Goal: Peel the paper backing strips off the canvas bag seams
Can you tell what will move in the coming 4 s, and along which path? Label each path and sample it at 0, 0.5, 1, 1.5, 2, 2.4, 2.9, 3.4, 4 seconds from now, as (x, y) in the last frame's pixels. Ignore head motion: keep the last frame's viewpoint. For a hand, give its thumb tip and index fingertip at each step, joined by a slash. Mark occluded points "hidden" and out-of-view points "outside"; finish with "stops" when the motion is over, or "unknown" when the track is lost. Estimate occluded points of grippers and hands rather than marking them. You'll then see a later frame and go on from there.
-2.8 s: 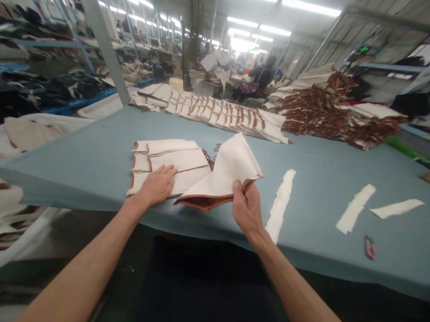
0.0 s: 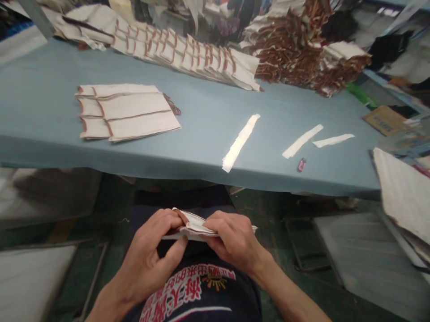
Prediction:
cream canvas bag with brown lining: (195, 227) (179, 217) (189, 226) (195, 231) (198, 233) (198, 233) (201, 230) (208, 234) (208, 236)
left hand: (181, 234)/(185, 237) (183, 227)/(191, 235) (188, 235)/(196, 247) (191, 235)/(192, 245) (198, 237)/(197, 246) (197, 235)/(197, 244) (200, 230)/(197, 244) (205, 225)/(202, 242) (202, 224)/(199, 235)
right hand: (202, 230)/(201, 233) (180, 242)/(195, 231) (187, 247)/(203, 235) (192, 252)/(201, 236) (192, 254)/(205, 234) (193, 250)/(206, 234) (200, 230)/(206, 230) (206, 223)/(215, 234) (206, 223)/(211, 230)

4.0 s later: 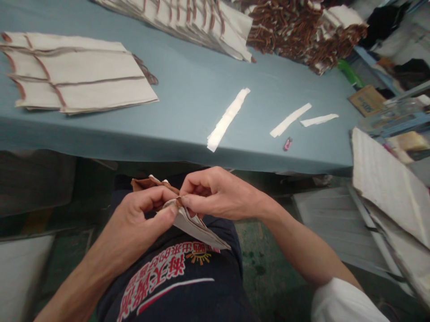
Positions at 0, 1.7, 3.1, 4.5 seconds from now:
cream canvas bag with brown lining: (185, 217) (182, 219) (179, 221) (165, 225)
left hand: (177, 205)/(176, 217) (171, 205)/(167, 223) unknown
right hand: (182, 204)/(187, 210) (170, 198)/(178, 203) (172, 207)/(181, 210) (167, 229)/(174, 222)

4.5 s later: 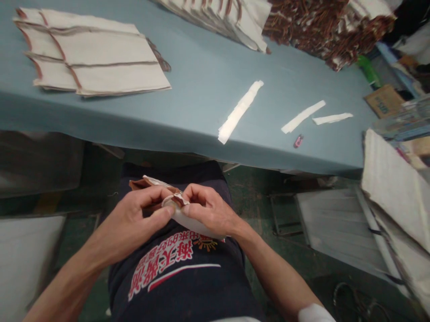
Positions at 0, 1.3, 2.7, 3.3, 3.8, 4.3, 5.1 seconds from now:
cream canvas bag with brown lining: (178, 209) (177, 211) (178, 178) (177, 168) (208, 177) (217, 169) (217, 171)
left hand: (174, 207)/(175, 213) (178, 196)/(178, 211) (188, 185)/(180, 207) unknown
right hand: (180, 213)/(186, 207) (172, 211)/(186, 207) (179, 207)/(196, 201) (165, 190)/(187, 192) (224, 140)/(227, 126) (221, 138)/(219, 135) (233, 127)/(229, 134)

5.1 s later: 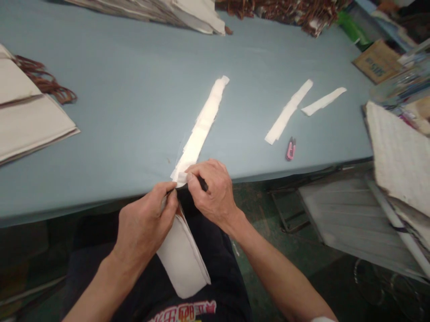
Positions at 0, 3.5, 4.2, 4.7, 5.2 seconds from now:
cream canvas bag with brown lining: (180, 253) outside hidden hidden outside
white strip: (201, 130) (161, 261) outside outside outside

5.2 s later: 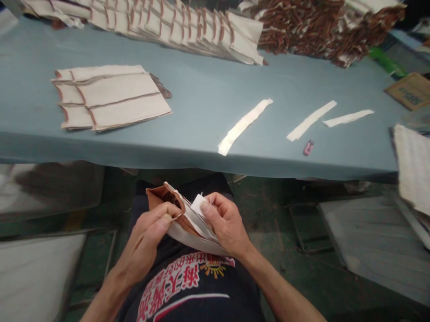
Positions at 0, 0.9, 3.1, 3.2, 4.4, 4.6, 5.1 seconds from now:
cream canvas bag with brown lining: (185, 225) (168, 219) (162, 209) (163, 209) (156, 222) (152, 225) (157, 243)
white strip: (200, 206) (184, 214) (181, 207) (181, 207) (171, 229) (168, 246) (162, 269)
left hand: (175, 211)/(178, 230) (174, 209)/(178, 215) (169, 206)/(168, 216) (170, 204)/(170, 216) (151, 211)/(158, 216) (148, 215)/(156, 223) (150, 231)/(158, 246)
right hand: (198, 201)/(204, 213) (184, 213)/(192, 223) (174, 206)/(181, 215) (173, 205)/(181, 215) (176, 235)/(179, 249) (182, 258)/(184, 273) (176, 222)/(159, 207)

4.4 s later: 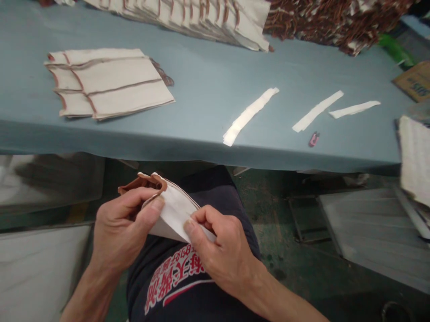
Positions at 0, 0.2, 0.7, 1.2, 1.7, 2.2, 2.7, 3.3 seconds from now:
cream canvas bag with brown lining: (165, 210) (162, 213) (170, 229) (174, 251) (177, 249) (178, 249) (176, 244) (170, 237)
white strip: (180, 217) (178, 233) (176, 254) (161, 267) (158, 265) (160, 258) (162, 258) (177, 255)
left hand: (159, 199)/(167, 204) (158, 203)/(165, 211) (162, 217)/(171, 231) (147, 229)/(153, 251) (152, 230)/(146, 259) (157, 226)/(143, 256) (154, 220)/(152, 238) (159, 217)/(160, 230)
right hand: (186, 223)/(189, 237) (192, 245)/(193, 260) (189, 208)/(171, 193) (153, 225)/(150, 234) (159, 223)/(168, 233) (169, 210)/(169, 223) (166, 207)/(173, 215) (174, 208)/(173, 211)

